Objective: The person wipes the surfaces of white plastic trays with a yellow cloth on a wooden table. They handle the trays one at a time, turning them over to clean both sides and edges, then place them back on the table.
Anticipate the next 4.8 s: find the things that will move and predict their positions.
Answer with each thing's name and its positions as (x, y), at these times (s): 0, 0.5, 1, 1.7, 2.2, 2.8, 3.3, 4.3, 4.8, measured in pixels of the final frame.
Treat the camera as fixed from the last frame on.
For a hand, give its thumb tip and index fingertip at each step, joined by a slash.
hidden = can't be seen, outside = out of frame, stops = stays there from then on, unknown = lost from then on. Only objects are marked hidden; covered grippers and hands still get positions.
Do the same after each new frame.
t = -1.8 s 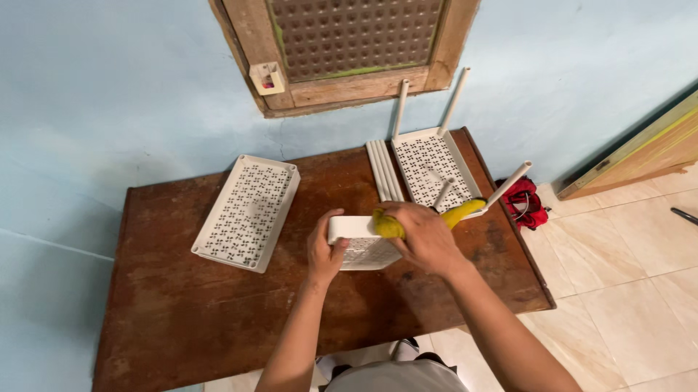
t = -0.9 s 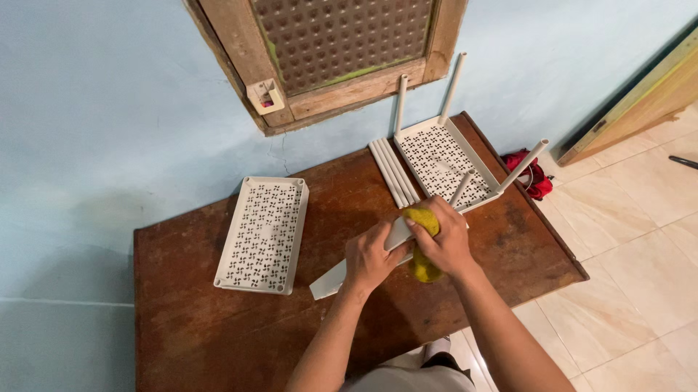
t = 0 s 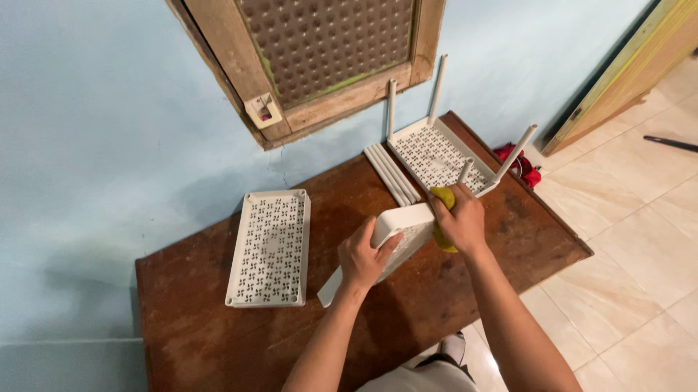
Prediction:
white perforated plastic tray: (395, 242) (382, 253) (354, 272) (368, 264) (338, 288) (286, 346) (275, 351) (236, 349) (209, 366)
yellow cloth with dark backing: (443, 212) (432, 219) (370, 249) (407, 239) (384, 292) (303, 295) (328, 278) (317, 298) (285, 340)
left hand: (399, 235)/(380, 218) (373, 250)/(355, 233) (348, 268)/(330, 251) (362, 260)/(342, 243) (302, 314)/(289, 292) outside (217, 375)/(208, 367) (165, 360)/(172, 353) (175, 362)/(179, 358)
right hand: (432, 199)/(433, 191) (422, 207)/(426, 199) (358, 241)/(372, 234) (395, 216)/(400, 211) (368, 245)/(356, 244) (264, 303)/(263, 303) (291, 287)/(291, 280) (281, 326)/(282, 307) (221, 363)/(233, 340)

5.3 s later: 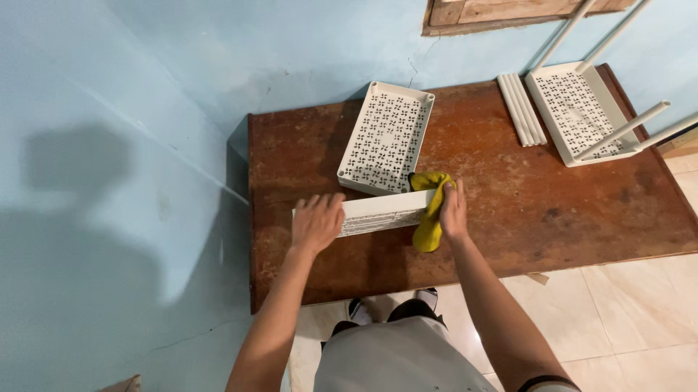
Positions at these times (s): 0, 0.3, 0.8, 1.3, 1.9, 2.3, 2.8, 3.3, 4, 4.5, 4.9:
white perforated plastic tray: (376, 215) (351, 210) (392, 201) (383, 193) (336, 202) (335, 203) (301, 217) (313, 239) (481, 215) (509, 204) (494, 155)
yellow cloth with dark backing: (430, 211) (420, 224) (442, 187) (424, 160) (378, 179) (365, 228) (360, 245) (371, 233) (456, 230) (486, 214) (502, 192)
left hand: (340, 206)/(339, 198) (419, 209)/(413, 186) (412, 189)/(396, 165) (383, 192)/(361, 169) (297, 215)/(289, 189) (290, 224)/(281, 201) (245, 233)/(244, 208) (249, 248)/(224, 236) (423, 246)/(405, 196) (474, 221)/(448, 184) (437, 181)/(419, 149)
right hand: (449, 184)/(442, 182) (441, 200)/(440, 185) (430, 163)/(437, 170) (416, 155)/(421, 148) (396, 147)/(387, 152) (379, 177)/(371, 172) (362, 196)/(354, 201) (354, 233)/(361, 229) (444, 222)/(444, 197) (472, 213)/(473, 194) (487, 214)/(479, 204)

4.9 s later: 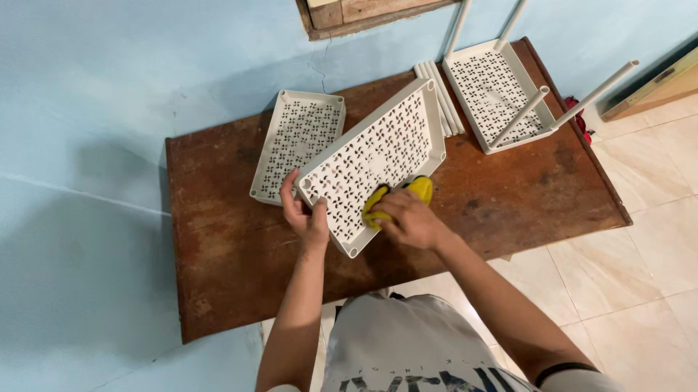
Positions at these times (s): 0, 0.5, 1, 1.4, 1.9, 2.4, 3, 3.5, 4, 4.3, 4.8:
white perforated plastic tray: (372, 166) (391, 158) (354, 154) (350, 163) (318, 177) (327, 166) (337, 165) (359, 152) (367, 157) (329, 154) (331, 174)
yellow cloth with dark backing: (395, 199) (365, 178) (345, 181) (362, 155) (376, 166) (376, 152) (374, 158) (343, 185) (340, 194) (357, 176) (363, 160)
left hand: (319, 200)/(292, 172) (332, 165)/(314, 138) (273, 158)/(260, 135) (274, 168)/(259, 143) (237, 184)/(226, 160) (246, 184)/(232, 157) (252, 176)/(241, 148) (276, 166)/(264, 143) (282, 167)/(271, 141) (257, 174)/(241, 150) (268, 186)/(253, 162)
right hand: (382, 224)/(374, 214) (342, 178)/(340, 153) (344, 203)/(322, 184) (341, 166)/(332, 137) (374, 169)/(368, 144) (371, 156)/(370, 127) (362, 145)/(360, 114) (306, 200)/(288, 175) (303, 203)/(288, 170) (346, 203)/(331, 182) (378, 166)/(385, 149)

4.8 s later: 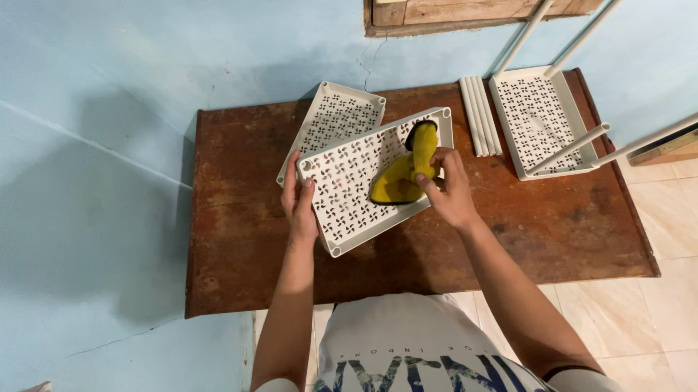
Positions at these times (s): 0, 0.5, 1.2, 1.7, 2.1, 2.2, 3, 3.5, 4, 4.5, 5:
white perforated plastic tray: (374, 179) (391, 174) (419, 203) (415, 192) (403, 176) (396, 176) (406, 196) (425, 216) (424, 238) (427, 237) (427, 245)
yellow cloth with dark backing: (408, 169) (381, 181) (389, 179) (395, 168) (365, 198) (375, 197) (391, 175) (417, 208) (461, 230) (435, 224) (378, 223)
left hand: (309, 180)/(297, 152) (327, 176)/(313, 148) (337, 187)/(331, 162) (350, 183)/(344, 156) (321, 175)/(314, 151) (313, 175)/(307, 150) (318, 188)/(315, 164) (364, 196)/(361, 177) (368, 231)/(351, 198) (365, 230)/(366, 207) (358, 237)/(361, 211)
right hand: (422, 178)/(433, 162) (367, 222)/(361, 195) (375, 194)/(381, 175) (386, 184)/(384, 169) (369, 234)/(364, 231) (377, 234)/(373, 230) (387, 195)/(380, 175) (405, 234)/(405, 211) (441, 246)/(443, 225) (431, 247)/(433, 224) (369, 237)/(374, 212)

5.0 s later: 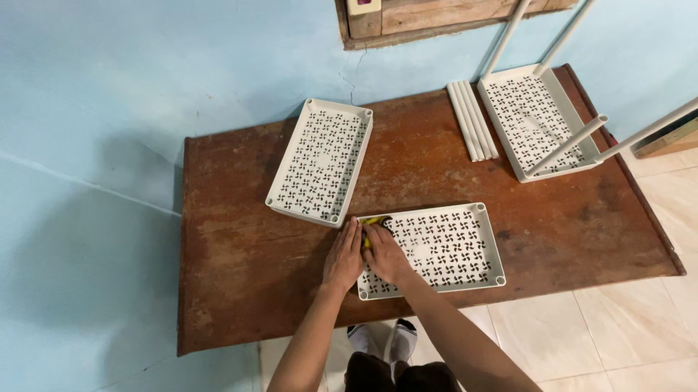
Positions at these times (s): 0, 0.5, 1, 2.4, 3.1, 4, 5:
white perforated plastic tray: (428, 250) (419, 246) (416, 244) (423, 240) stops
yellow cloth with dark backing: (375, 231) (378, 231) (442, 219) (470, 240) (462, 234) (418, 218) (438, 224)
left hand: (356, 248)/(357, 220) (386, 254)/(381, 226) (454, 240)/(458, 216) (472, 249)/(482, 228) (464, 243)/(473, 227) (433, 231)/(425, 209) (458, 234)/(451, 210)
right hand: (367, 247)/(370, 220) (492, 231)/(505, 210) (488, 240)/(479, 225) (489, 234)/(482, 225) (484, 235)/(477, 227) (484, 231)/(478, 222) (484, 233)/(477, 221)

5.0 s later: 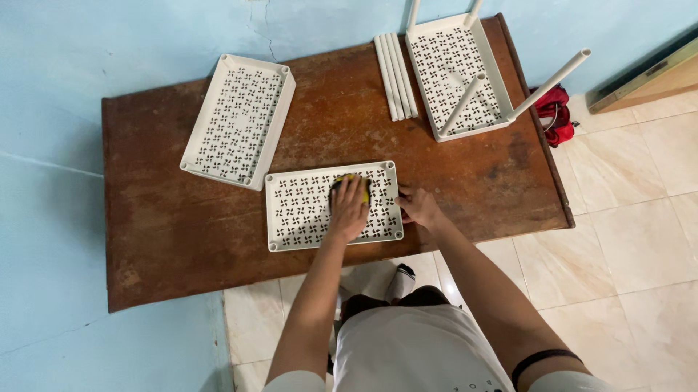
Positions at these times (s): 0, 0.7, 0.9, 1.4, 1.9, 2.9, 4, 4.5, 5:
white perforated plastic tray: (334, 206) (329, 206) (329, 207) (333, 206) (335, 205) (331, 207) (352, 191) (349, 194) (349, 201)
yellow cloth with dark backing: (350, 191) (364, 197) (370, 200) (352, 198) (336, 191) (339, 184) (356, 208) (369, 206) (339, 204)
left hand: (368, 201)/(364, 177) (372, 210)/(368, 186) (384, 220)/(387, 208) (375, 205)/(364, 184) (347, 196)/(345, 178) (358, 187)/(342, 174) (347, 223)/(366, 224) (376, 218)/(389, 205) (339, 211)/(340, 193)
right hand: (397, 200)/(394, 188) (396, 200)/(395, 187) (395, 200)/(392, 189) (398, 198)/(395, 186) (399, 199)/(396, 189) (397, 201)/(399, 204) (416, 190)/(415, 191) stops

